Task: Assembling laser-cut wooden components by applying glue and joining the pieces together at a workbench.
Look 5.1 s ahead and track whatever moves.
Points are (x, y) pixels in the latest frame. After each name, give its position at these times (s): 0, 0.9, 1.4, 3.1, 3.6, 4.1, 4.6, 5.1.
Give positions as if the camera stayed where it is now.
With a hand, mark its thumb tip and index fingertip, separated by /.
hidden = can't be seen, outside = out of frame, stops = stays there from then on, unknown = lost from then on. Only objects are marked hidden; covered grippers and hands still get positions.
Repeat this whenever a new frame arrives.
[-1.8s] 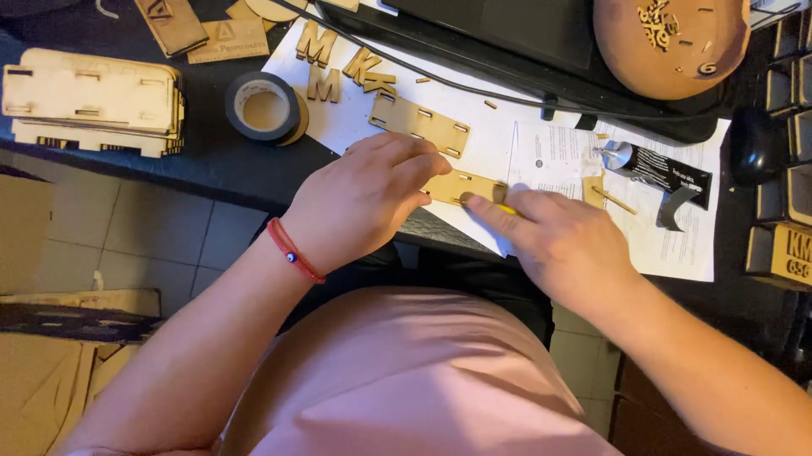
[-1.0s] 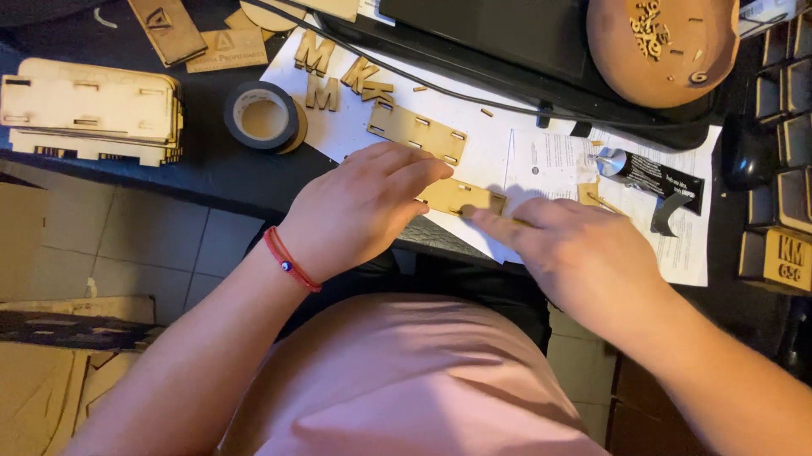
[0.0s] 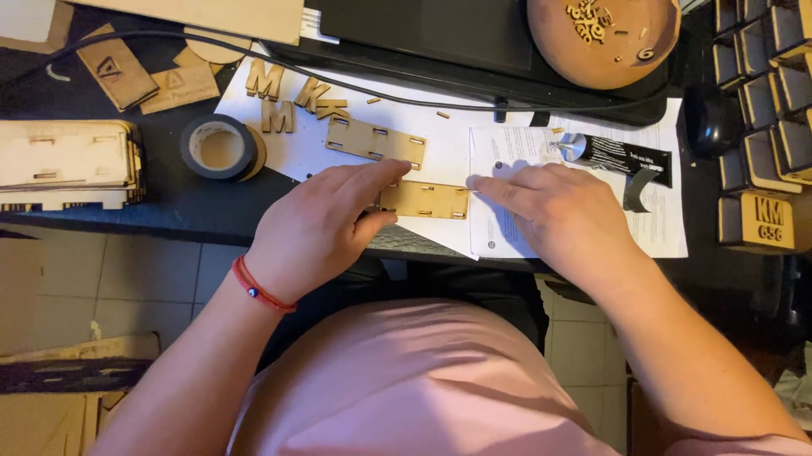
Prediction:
slotted wooden panel: (424, 199) (405, 147) (393, 131) (423, 200) stops
slotted wooden panel: (376, 142) (376, 142) (376, 142) (376, 142) (376, 142) (406, 134) (487, 152) (523, 246)
yellow utility knife: (513, 196) (530, 188) (443, 221) (582, 226) (491, 192) (442, 157) (539, 181) (586, 258)
left hand: (387, 219)/(400, 172) (366, 177)/(342, 117) (355, 168)/(318, 106) unknown
right hand: (514, 203)/(473, 182) (529, 198)/(509, 176) (431, 228)/(423, 208) (550, 217)/(545, 204) (462, 193)/(453, 158) (430, 167)/(416, 131) (484, 175)/(499, 191) (524, 261)/(520, 267)

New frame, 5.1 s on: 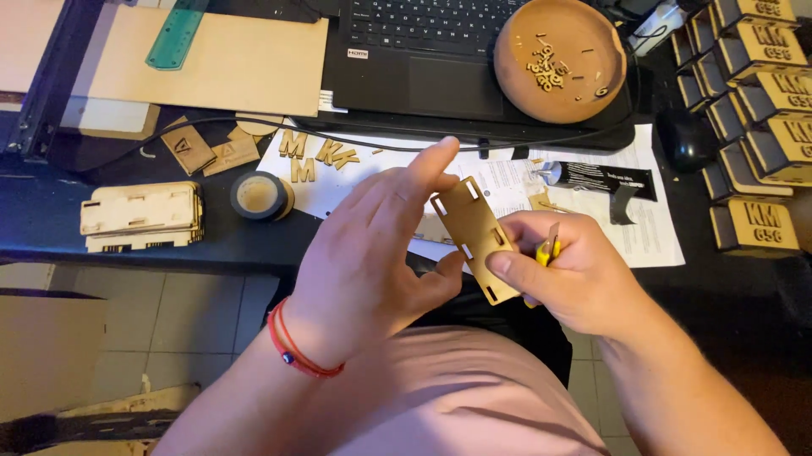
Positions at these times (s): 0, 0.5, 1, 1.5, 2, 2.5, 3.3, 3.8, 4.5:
slotted wooden panel: (480, 241) (529, 339) (549, 429) (550, 423) (574, 446) (540, 353) (592, 407) (587, 405) (564, 333)
yellow utility knife: (546, 253) (600, 320) (613, 357) (623, 367) (602, 373) (613, 313) (610, 379) (615, 391) (680, 351)
left hand: (449, 247)/(451, 156) (420, 258)/(438, 224) (511, 410)/(507, 330) (512, 403)/(474, 363) (523, 428)/(574, 348) (544, 379)/(537, 295) (571, 412)/(571, 316) (570, 420)/(565, 321) (503, 349)/(516, 293)
right hand: (492, 259)/(495, 269) (537, 335)/(528, 326) (554, 380)/(545, 370) (563, 387)/(552, 380) (549, 398)/(528, 386) (569, 332)/(566, 302) outside/(551, 345) outside/(571, 374) (624, 324)/(618, 341)

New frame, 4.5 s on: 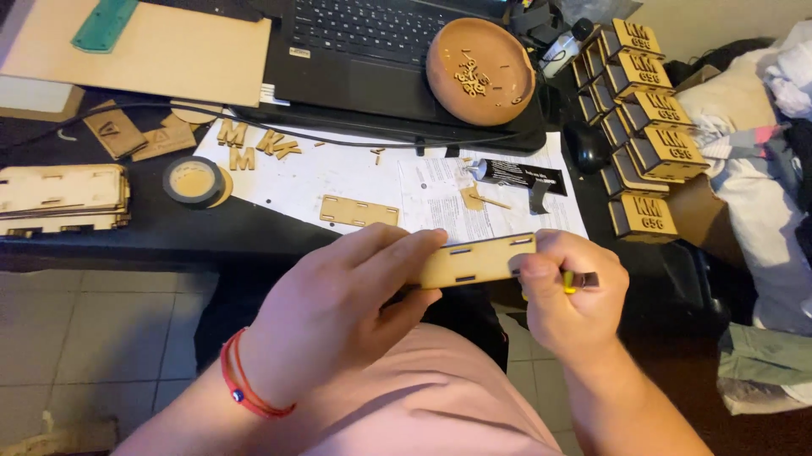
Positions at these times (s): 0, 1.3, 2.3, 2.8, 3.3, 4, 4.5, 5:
slotted wooden panel: (359, 212) (359, 214) (393, 219) (408, 236) (420, 250) (394, 212) (372, 210) (371, 218)
slotted wooden panel: (478, 261) (368, 184) (367, 175) stops
yellow utility knife: (574, 281) (420, 180) (458, 227) (486, 241) (484, 254) (471, 238) (443, 221) (467, 217)
left hand: (433, 294)/(442, 238) (324, 223)/(328, 187) (364, 224)/(358, 189) (372, 251)/(356, 225) (361, 248)/(358, 232) (331, 203)/(343, 209) (342, 227)/(342, 200) (341, 230)/(343, 204)
right hand: (529, 260)/(530, 285) (409, 177)/(404, 171) (423, 234)/(426, 236) (445, 244)/(441, 235) (446, 240)/(439, 244) (434, 219)/(436, 202) (415, 219)/(415, 198) (484, 208)/(469, 197)

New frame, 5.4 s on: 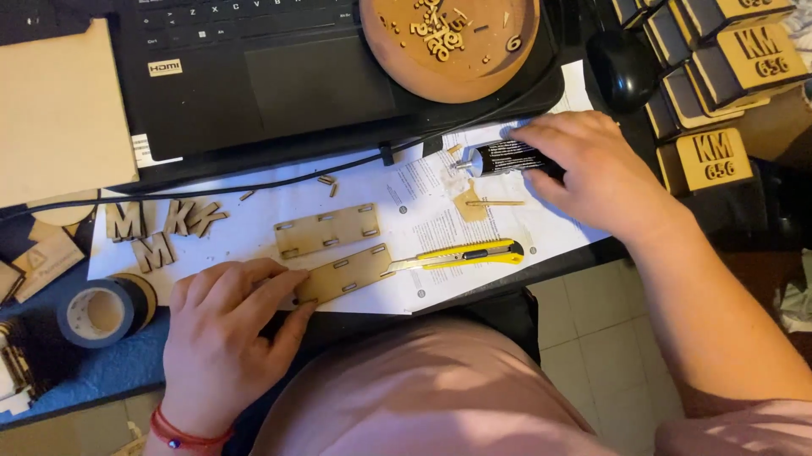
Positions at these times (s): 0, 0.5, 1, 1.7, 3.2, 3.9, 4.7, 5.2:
slotted wooden panel: (344, 274) (344, 275) (344, 275) hidden hidden hidden (332, 285) (301, 314)
black Unipox glue tube: (514, 156) (558, 131) (558, 138) stops
thin wooden applicator stick: (496, 203) (496, 203) (496, 203) (483, 201) (459, 178) (475, 170) (530, 122) (359, 298)
left hand: (308, 302)/(300, 275) (309, 299)/(301, 277) (308, 301)/(299, 281) (443, 274)/(430, 207) (448, 261)/(426, 200) (442, 257)/(422, 207) (305, 323)/(285, 294) (281, 358)/(258, 342)
right hand: (528, 176)/(513, 132) (583, 143)/(551, 108) (590, 140)/(556, 122) (504, 206)/(497, 194) (489, 192)/(470, 174) (497, 172)/(489, 188) (549, 158)/(546, 142) (384, 317)/(377, 307)

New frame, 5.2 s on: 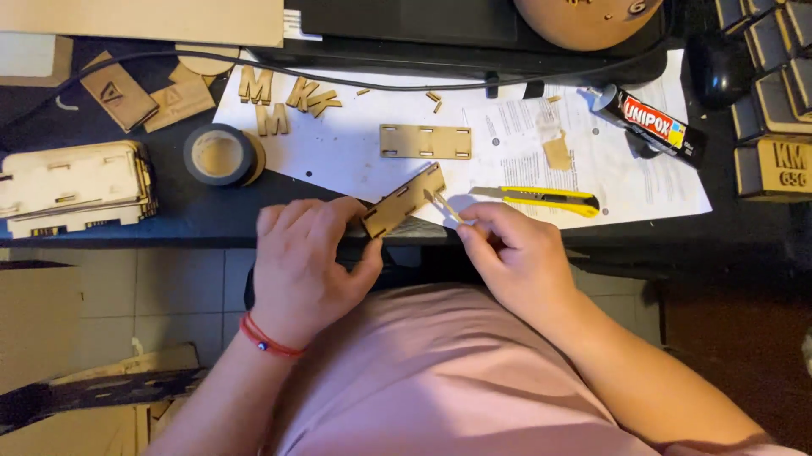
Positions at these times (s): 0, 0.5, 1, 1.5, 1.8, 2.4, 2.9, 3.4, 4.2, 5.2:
slotted wooden panel: (403, 201) (427, 209) (457, 246) (464, 250) (464, 260) (475, 276) (474, 280) (479, 283) (480, 288) (483, 295)
thin wooden applicator stick: (448, 209) (469, 199) (487, 239) (483, 247) (484, 241) (488, 252) (508, 270) (495, 272) (509, 254) (519, 287)
left hand: (374, 239)/(363, 215) (379, 240)/(384, 208) (431, 298)/(441, 262) (442, 299)/(455, 241) (442, 307)/(454, 249) (450, 317)/(490, 279) (446, 320)/(487, 278) (450, 326)/(490, 281) (454, 330)/(496, 302) (453, 331)/(495, 307)
right hand: (468, 231)/(464, 220) (487, 221)/(485, 210) (519, 248)/(509, 250) (530, 252)/(517, 251) (529, 249)/(518, 247) (539, 257)/(531, 250) (567, 275)/(547, 261) (558, 278)/(530, 265) (556, 264)/(540, 258) (570, 302)/(550, 287)

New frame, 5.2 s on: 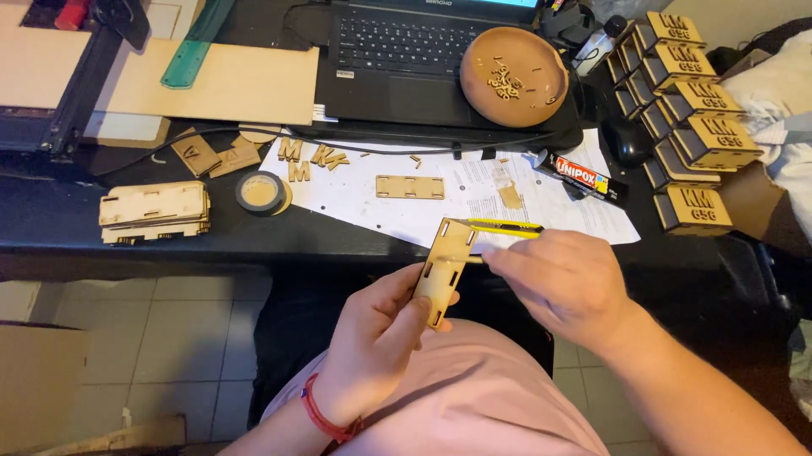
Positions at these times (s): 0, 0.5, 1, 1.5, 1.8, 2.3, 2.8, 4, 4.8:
thin wooden applicator stick: (467, 258) (474, 248) (469, 255) (472, 232) (475, 235) (483, 262) (496, 248) (482, 242) (475, 251)
left hand: (422, 296)/(455, 283) (424, 296)/(452, 291) (421, 300)/(451, 291) (424, 300)/(452, 294) (425, 297)/(452, 294) (429, 294)/(455, 302) stops
right hand: (503, 267)/(487, 255) (506, 255)/(496, 242) (504, 258)/(493, 247) (509, 242)/(494, 234) (505, 246)/(497, 238) (513, 264)/(511, 257) (524, 254)/(518, 249) (510, 259)/(506, 251) (502, 263)/(501, 256)

